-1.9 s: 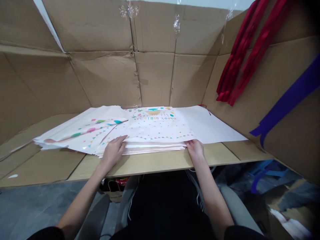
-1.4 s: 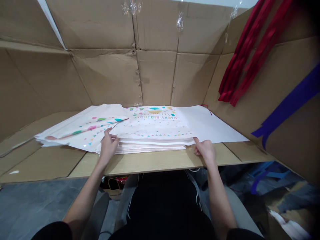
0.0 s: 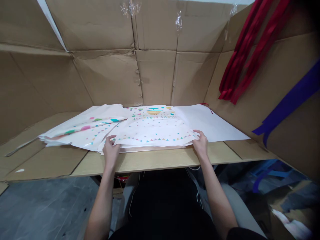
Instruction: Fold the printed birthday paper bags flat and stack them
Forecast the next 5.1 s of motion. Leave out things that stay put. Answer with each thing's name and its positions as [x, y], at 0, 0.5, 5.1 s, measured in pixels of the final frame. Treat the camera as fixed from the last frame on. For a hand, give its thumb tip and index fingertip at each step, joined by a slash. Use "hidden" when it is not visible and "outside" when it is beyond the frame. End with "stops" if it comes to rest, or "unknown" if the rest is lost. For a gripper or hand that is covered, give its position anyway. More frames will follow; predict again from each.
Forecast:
printed birthday paper bag: [154, 127] [154, 127] [142, 128]
printed birthday paper bag: [87, 125] [87, 125] [89, 92]
left hand: [118, 145]/[116, 136] [117, 144]/[116, 136] [89, 63]/[88, 69]
right hand: [193, 139]/[193, 131] [193, 139]/[191, 131] [176, 128]/[176, 120]

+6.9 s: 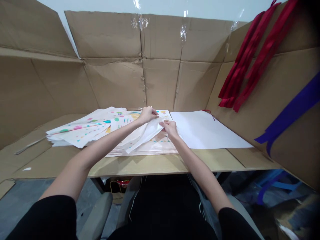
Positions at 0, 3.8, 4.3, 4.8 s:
printed birthday paper bag: [134, 128] [104, 127] [112, 128] [123, 124]
left hand: [158, 117]/[159, 117] [112, 147]/[121, 143] [125, 140]/[132, 135] [158, 131]/[154, 131]

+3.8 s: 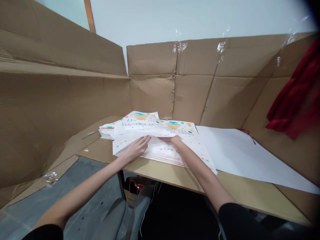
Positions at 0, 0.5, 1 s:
printed birthday paper bag: [139, 130] [143, 132] [151, 130]
left hand: [142, 148]/[149, 146] [153, 144]/[159, 141] [184, 142]/[179, 141]

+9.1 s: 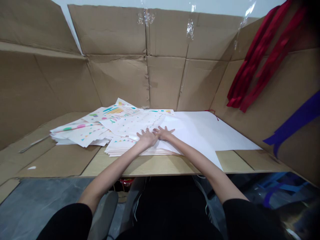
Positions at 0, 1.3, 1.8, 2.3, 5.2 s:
printed birthday paper bag: [128, 121] [128, 121] [129, 122] [129, 122] [145, 127]
plain white paper sheet: [183, 135] [177, 136] [176, 139] [173, 139] [198, 134]
left hand: [159, 132]/[153, 134] [155, 136]/[155, 131] [158, 137]/[157, 133] [159, 134]/[154, 133] [200, 127]/[188, 126]
right hand: [152, 134]/[153, 128] [150, 136]/[148, 133] [156, 136]/[154, 131] [152, 136]/[149, 134] [211, 139]/[208, 137]

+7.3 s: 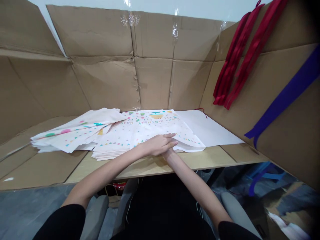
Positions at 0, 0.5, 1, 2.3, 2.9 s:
left hand: [177, 144]/[177, 143] [174, 147]/[177, 145] [173, 149]/[177, 144] [136, 147]/[136, 141] [122, 144]/[120, 135]

